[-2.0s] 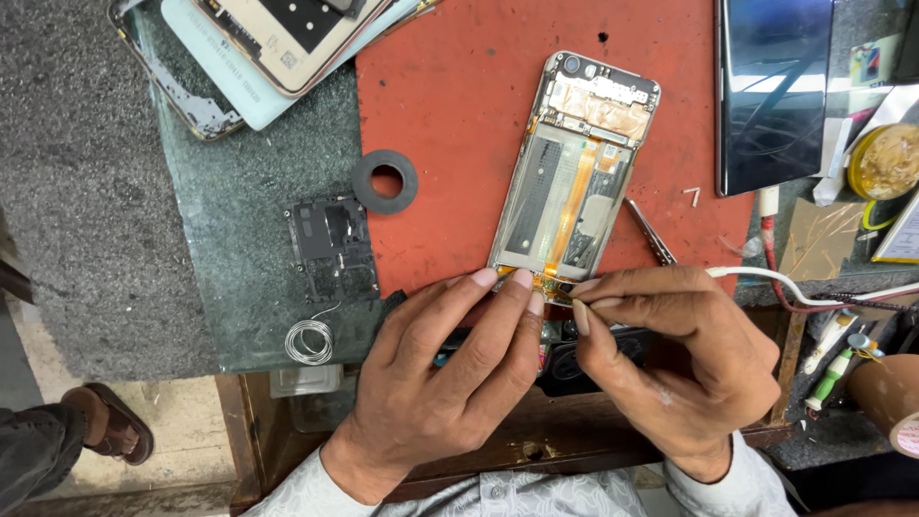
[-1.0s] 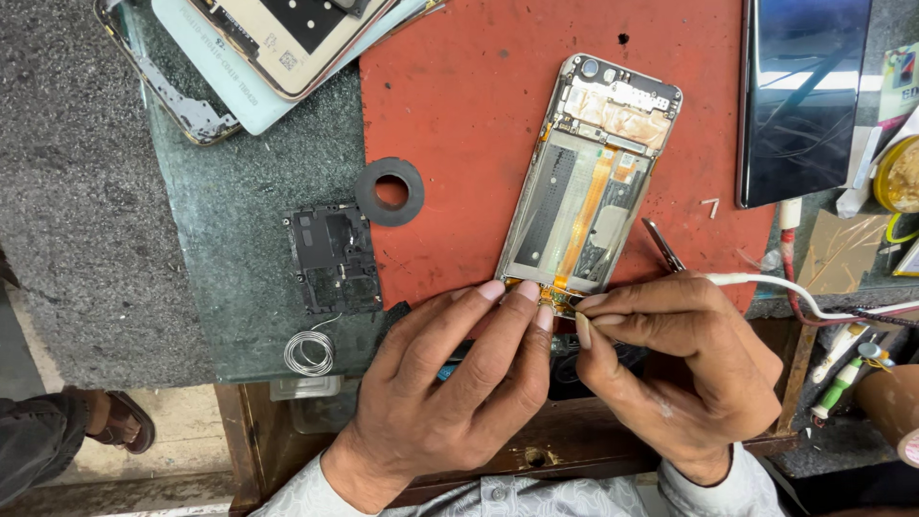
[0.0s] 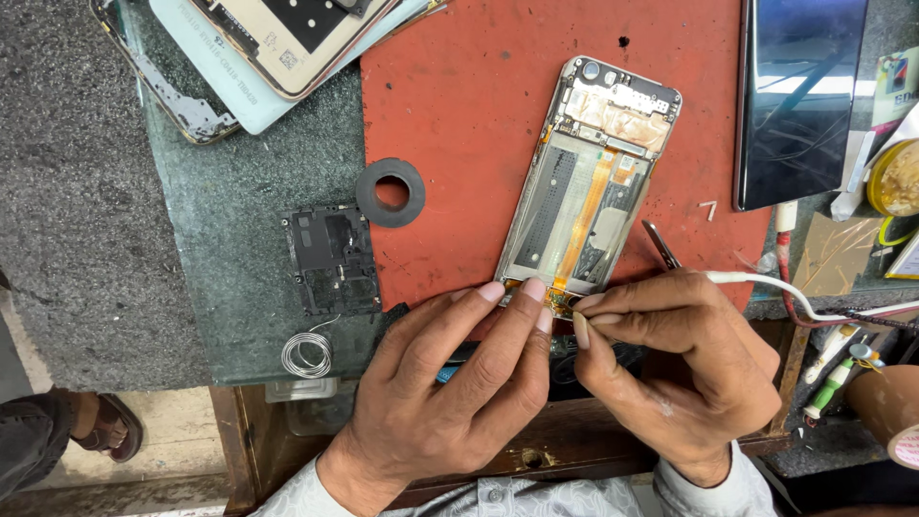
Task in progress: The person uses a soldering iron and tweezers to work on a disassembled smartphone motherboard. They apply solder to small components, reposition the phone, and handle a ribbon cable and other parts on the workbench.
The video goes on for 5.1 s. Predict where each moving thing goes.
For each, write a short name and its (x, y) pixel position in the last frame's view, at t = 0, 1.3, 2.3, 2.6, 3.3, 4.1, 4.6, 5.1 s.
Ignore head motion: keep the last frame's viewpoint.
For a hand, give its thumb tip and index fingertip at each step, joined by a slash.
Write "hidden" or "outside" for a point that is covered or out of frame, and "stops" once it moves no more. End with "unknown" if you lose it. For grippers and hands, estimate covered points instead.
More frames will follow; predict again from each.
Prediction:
right hand: (572, 327)/(619, 322) (575, 324)/(615, 314) (579, 317)/(619, 309) stops

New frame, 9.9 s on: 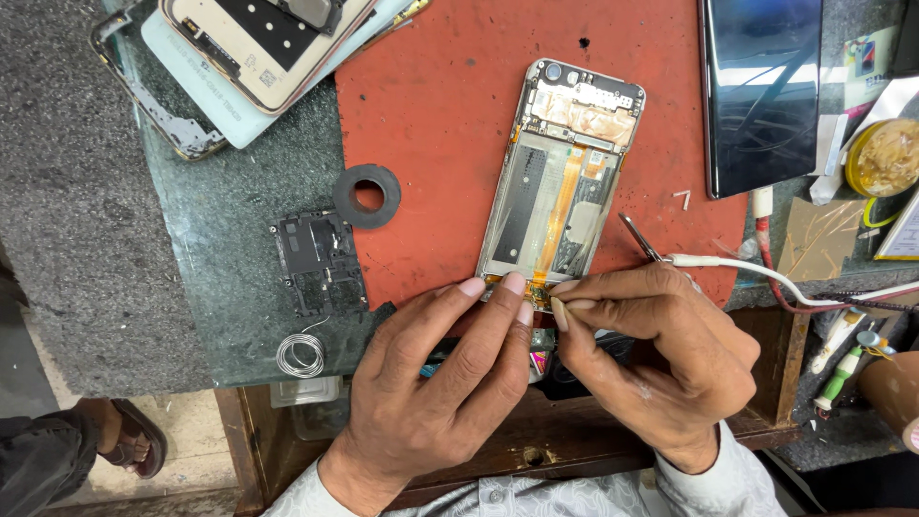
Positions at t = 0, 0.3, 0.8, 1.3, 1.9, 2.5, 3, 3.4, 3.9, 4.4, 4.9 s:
small metal scalpel blade: (547, 299) (547, 300) (547, 300) (547, 301) (745, 273) outside (889, 175) (890, 167) (894, 174) (885, 170) (883, 167)
left hand: (522, 337)/(521, 316) (523, 337)/(522, 317) (520, 336)/(520, 318) (523, 337)/(522, 317) (507, 340)/(521, 312) (492, 342)/(519, 311) (488, 335)/(516, 306) stops
right hand: (559, 310)/(595, 302) (557, 309)/(593, 304) (558, 307)/(591, 300) (560, 307)/(593, 300) (652, 321)/(676, 339) outside (909, 189)/outside (908, 179)/outside outside (905, 182)/outside (904, 180)/outside

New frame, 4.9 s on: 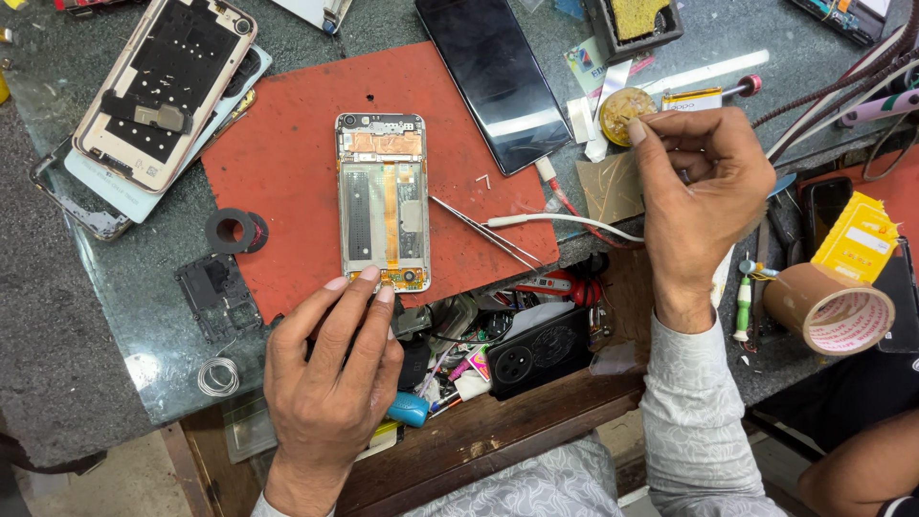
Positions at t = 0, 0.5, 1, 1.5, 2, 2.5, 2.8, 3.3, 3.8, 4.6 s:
small metal scalpel blade: (626, 121) (627, 129) (445, 271) (419, 273) (415, 271) (413, 272) (412, 273) (410, 275) (439, 266) (413, 281)
right hand: (642, 125)/(659, 131) (644, 137)/(664, 140) (472, 267)/(449, 250) (440, 274)/(424, 258) (442, 275)/(422, 258) (431, 277)/(416, 260) (429, 279)/(418, 264) (429, 294)/(413, 276) (453, 278)/(453, 266) (423, 290)/(415, 274)

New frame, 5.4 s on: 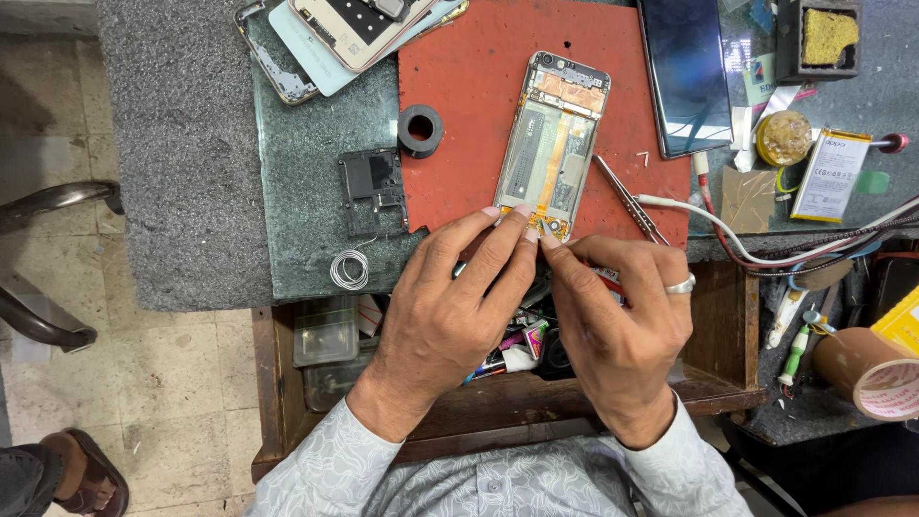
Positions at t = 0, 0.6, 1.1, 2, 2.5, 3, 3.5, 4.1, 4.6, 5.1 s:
black soldering iron: hidden hidden hidden hidden hidden (826, 242) (707, 281) (678, 293) stops
small metal scalpel blade: (543, 233) (541, 237) (577, 215) (641, 175) stops
right hand: (562, 262)/(553, 239) (577, 279)/(547, 241) (636, 245)/(652, 230) (848, 152)/(905, 116) outside (770, 208)/(771, 193) (637, 254)/(638, 238) (584, 255)/(602, 238) (577, 255)/(595, 238) (578, 255)/(594, 237)

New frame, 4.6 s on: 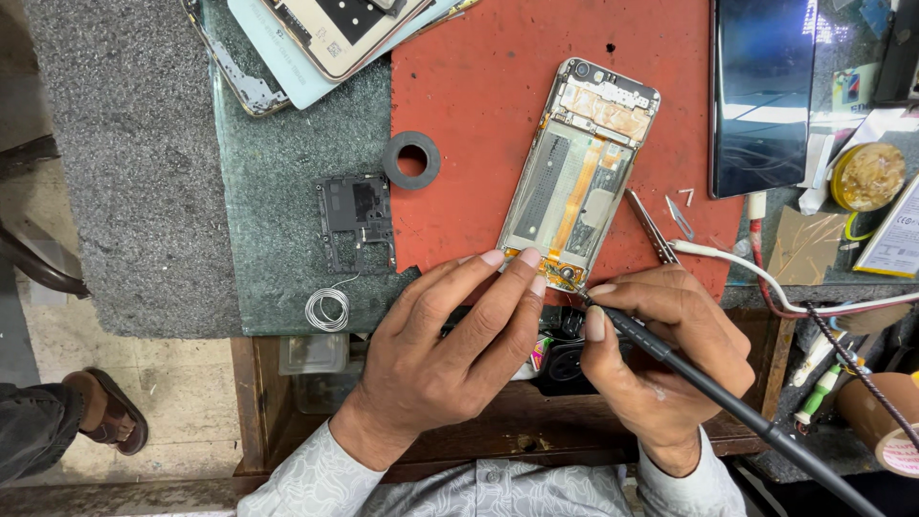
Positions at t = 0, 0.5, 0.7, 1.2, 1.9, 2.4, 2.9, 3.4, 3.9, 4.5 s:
black soldering iron: (701, 381) (702, 378) (702, 378) (703, 379) (702, 381) (700, 383) (699, 385) (702, 387) (704, 374) (651, 362)
right hand: (591, 308)/(615, 291) (592, 307)/(614, 289) (593, 305)/(617, 289) (594, 306)/(618, 289) (594, 307)/(619, 291) (588, 307)/(616, 291) (588, 305)/(616, 292) (592, 307)/(617, 294) (647, 313)/(652, 286) (580, 276)/(616, 272)

